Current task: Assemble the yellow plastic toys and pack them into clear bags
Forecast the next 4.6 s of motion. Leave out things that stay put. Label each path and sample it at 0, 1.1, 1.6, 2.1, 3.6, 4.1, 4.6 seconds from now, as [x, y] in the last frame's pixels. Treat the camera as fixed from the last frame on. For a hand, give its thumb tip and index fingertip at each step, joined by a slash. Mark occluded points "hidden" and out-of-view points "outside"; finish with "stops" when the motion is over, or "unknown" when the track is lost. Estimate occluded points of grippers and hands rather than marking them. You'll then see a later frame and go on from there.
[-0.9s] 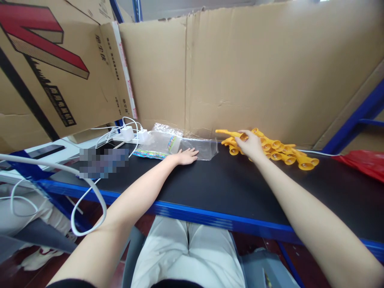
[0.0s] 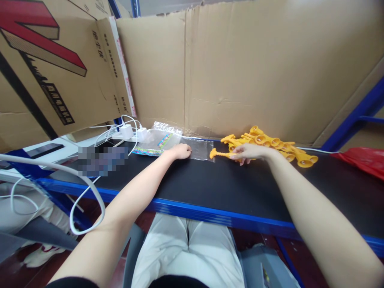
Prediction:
clear plastic bag with colorful header: [189, 147] [184, 146] [187, 146] [191, 149] [207, 152] [210, 153] [215, 156]
yellow plastic toy horn: [224, 154] [216, 151] [211, 151] [201, 153] [199, 154] [201, 157] [202, 160]
left hand: [189, 153]/[191, 153] [199, 157]/[196, 158] [204, 156]/[206, 157] [175, 139]/[174, 132] [188, 148]/[191, 147] [192, 146]/[196, 144] [200, 150]/[202, 148]
right hand: [230, 158]/[234, 160] [220, 155]/[221, 155] [213, 155]/[211, 151] [209, 161]/[208, 155] [212, 160]/[209, 155] [211, 160]/[207, 156] [214, 162]/[205, 158]

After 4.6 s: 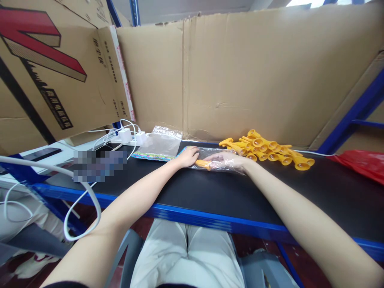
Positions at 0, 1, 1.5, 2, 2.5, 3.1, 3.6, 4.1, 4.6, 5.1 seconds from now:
clear plastic bag with colorful header: [213, 159] [206, 156] stops
yellow plastic toy horn: hidden [232, 143] [233, 144] [236, 144] [235, 142] [240, 140] [229, 157] [213, 155] [204, 153] [199, 152]
left hand: [198, 153]/[200, 151] [191, 152]/[192, 156] [191, 152]/[191, 156] [191, 152]/[191, 156] [191, 152]/[191, 157] [191, 153]/[192, 156] [191, 153]/[191, 157] [194, 152]/[194, 153] [192, 143]/[198, 147] [190, 139]/[196, 144]
right hand: [213, 166]/[204, 162] [224, 153]/[225, 149] [226, 150]/[226, 150] [229, 154]/[230, 151] [235, 141]/[234, 139] [245, 135]/[244, 136] [235, 157]/[232, 155] [218, 159]/[220, 161] [211, 160]/[210, 155] [210, 158]/[210, 151]

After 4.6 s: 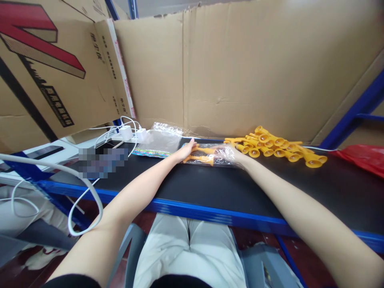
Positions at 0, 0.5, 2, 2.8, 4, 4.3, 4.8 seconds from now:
yellow plastic toy horn: hidden hidden hidden hidden [248, 129] [242, 130] [224, 157]
left hand: [193, 139]/[199, 143] [191, 135]/[197, 140] [189, 133]/[198, 142] [199, 150]/[202, 147] [195, 149]/[197, 145] stops
right hand: [212, 156]/[211, 151] [211, 154]/[211, 147] [211, 154]/[210, 152] [218, 153]/[214, 151] [241, 131]/[246, 124] [234, 132]/[237, 125] [226, 161]/[223, 155]

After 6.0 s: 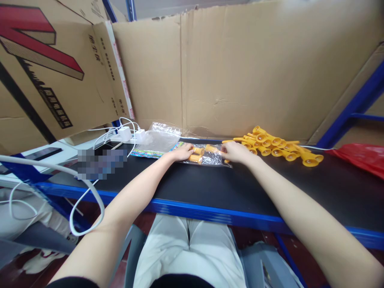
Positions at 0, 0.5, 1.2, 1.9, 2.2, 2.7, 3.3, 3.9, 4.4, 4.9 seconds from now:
yellow plastic toy horn: [214, 150] [209, 150] [207, 150] [206, 148] [204, 148] [206, 149] [210, 150] [210, 152] [210, 153] [208, 149]
left hand: [194, 150]/[194, 148] [193, 145]/[191, 141] [190, 143]/[187, 141] [194, 147]/[192, 142] [195, 149]/[194, 143] [194, 151]/[196, 150] [192, 150]/[190, 144] stops
right hand: [222, 153]/[223, 154] [219, 153]/[216, 151] [221, 155]/[220, 152] [216, 150]/[217, 152] [215, 143]/[214, 152] [214, 161]/[211, 164] [218, 140]/[216, 151] [220, 140]/[218, 143] [215, 151]/[222, 156] [216, 151]/[215, 148]

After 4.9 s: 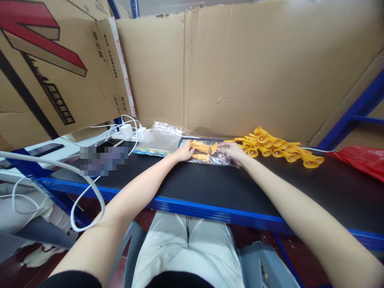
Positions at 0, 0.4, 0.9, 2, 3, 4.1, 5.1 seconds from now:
yellow plastic toy horn: hidden hidden [237, 146] [237, 146] [238, 146] [242, 157] [225, 156]
left hand: [195, 149]/[194, 143] [197, 149]/[192, 147] [197, 150]/[193, 151] [201, 149]/[202, 152] [198, 148]/[197, 150] [198, 148]/[198, 151] [194, 140]/[194, 141]
right hand: [217, 150]/[216, 147] [215, 153]/[218, 149] [214, 152]/[216, 152] [209, 157]/[207, 157] [240, 146]/[239, 144] [226, 156]/[222, 151] [228, 156]/[227, 156]

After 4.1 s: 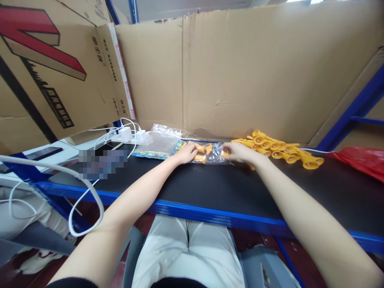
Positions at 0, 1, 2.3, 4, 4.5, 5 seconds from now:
yellow plastic toy horn: [241, 159] [225, 158] [202, 157] [203, 154] stops
yellow plastic toy horn: hidden hidden hidden [248, 153] [250, 152] [248, 141]
left hand: [197, 151]/[197, 153] [193, 142]/[193, 143] unknown
right hand: [225, 158]/[221, 153] [227, 158]/[226, 158] [220, 157]/[218, 154] [248, 153]/[245, 150] [250, 153]/[243, 150] [246, 146]/[244, 142]

